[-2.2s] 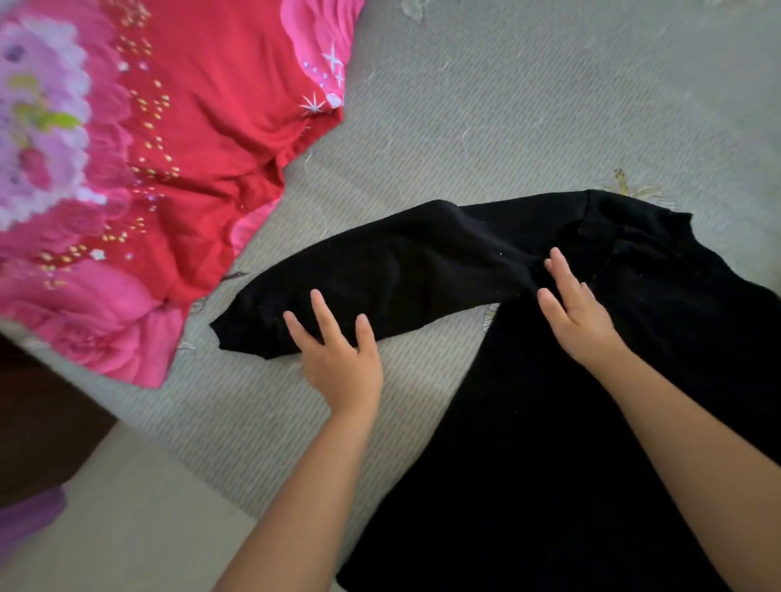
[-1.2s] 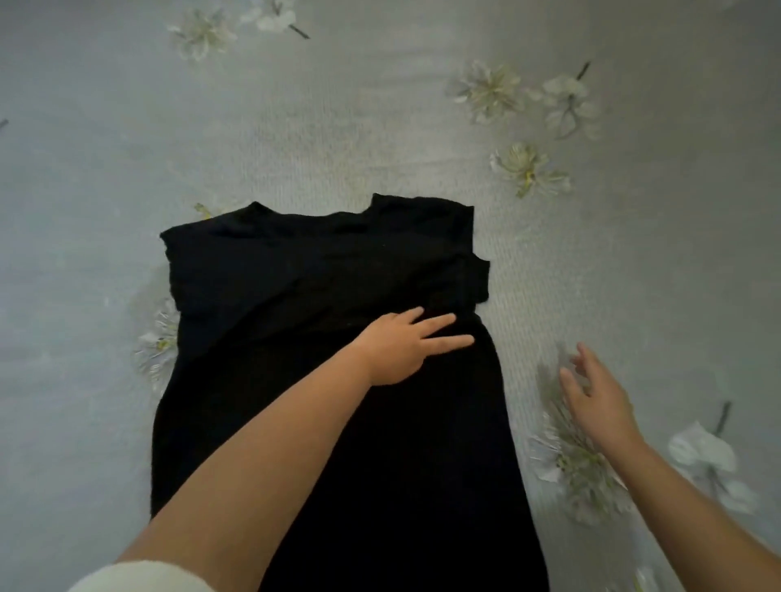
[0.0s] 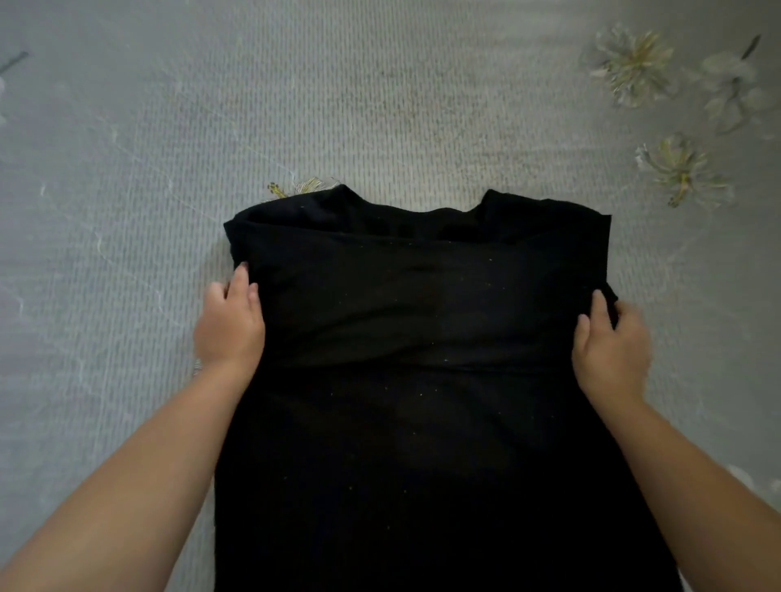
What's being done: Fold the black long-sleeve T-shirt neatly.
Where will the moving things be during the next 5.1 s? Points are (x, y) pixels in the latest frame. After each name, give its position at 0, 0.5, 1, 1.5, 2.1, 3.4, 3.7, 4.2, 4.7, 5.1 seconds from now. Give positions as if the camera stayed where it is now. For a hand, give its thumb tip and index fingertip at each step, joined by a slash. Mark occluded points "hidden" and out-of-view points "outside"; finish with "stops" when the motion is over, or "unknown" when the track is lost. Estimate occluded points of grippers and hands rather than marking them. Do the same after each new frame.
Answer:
black long-sleeve T-shirt: (427, 439) (437, 472) (457, 555) outside outside (436, 433) (447, 450) (499, 421) (599, 497) (619, 472)
left hand: (246, 284)/(231, 260) (248, 457)/(207, 428) outside outside outside (347, 420)/(320, 392) (469, 391)/(462, 337) (543, 451)/(546, 391) (666, 402)/(674, 351) (742, 380)/(709, 317)
right hand: (581, 312)/(600, 296) (633, 495)/(649, 458) outside outside outside (585, 454)/(649, 431) (599, 475)/(664, 451) (627, 506)/(684, 473) outside (771, 456)/outside

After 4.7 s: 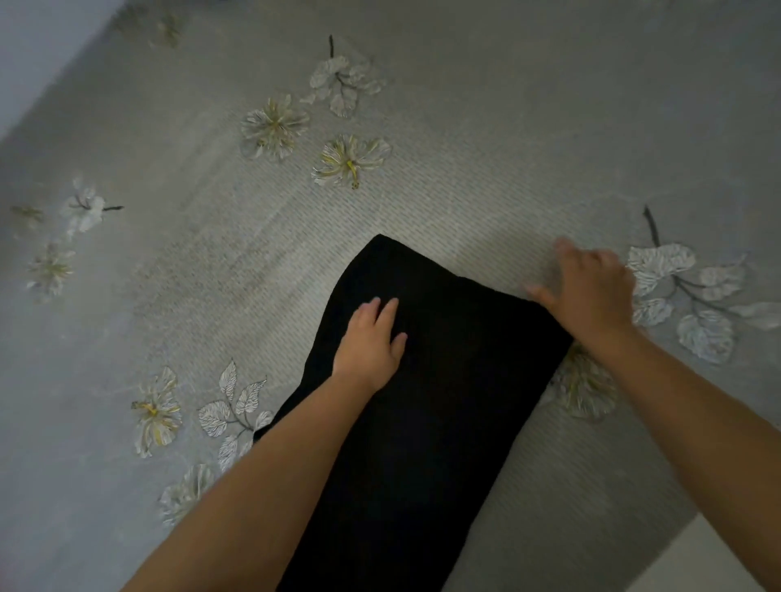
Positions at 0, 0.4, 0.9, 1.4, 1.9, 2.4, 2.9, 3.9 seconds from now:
black long-sleeve T-shirt: (412, 427) (417, 398) (342, 517) (337, 533) (329, 545) (335, 551) outside hidden
left hand: (405, 329)/(392, 290) (447, 267)/(423, 234) (350, 400)/(352, 347) outside/(253, 538) (309, 536)/(312, 481) (282, 487)/(246, 431) outside/(265, 559) unknown
right hand: (524, 287)/(564, 241) (497, 299)/(528, 253) (406, 466)/(449, 376) outside (349, 551)/(380, 508) (360, 589)/(414, 567) outside unknown

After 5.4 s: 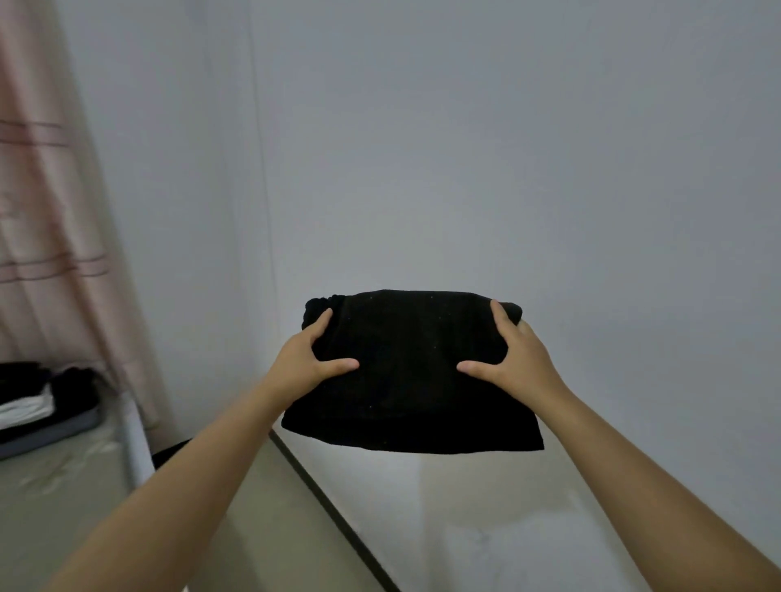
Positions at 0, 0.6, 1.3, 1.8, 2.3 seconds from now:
black long-sleeve T-shirt: (412, 370) (237, 305) (82, 323) (10, 364) outside
left hand: (358, 361)/(333, 304) (198, 309)/(168, 282) (49, 328)/outside outside outside
right hand: (455, 362)/(491, 296) (260, 293)/(274, 255) (105, 308)/(107, 284) (35, 346)/(42, 330) outside/(1, 361)

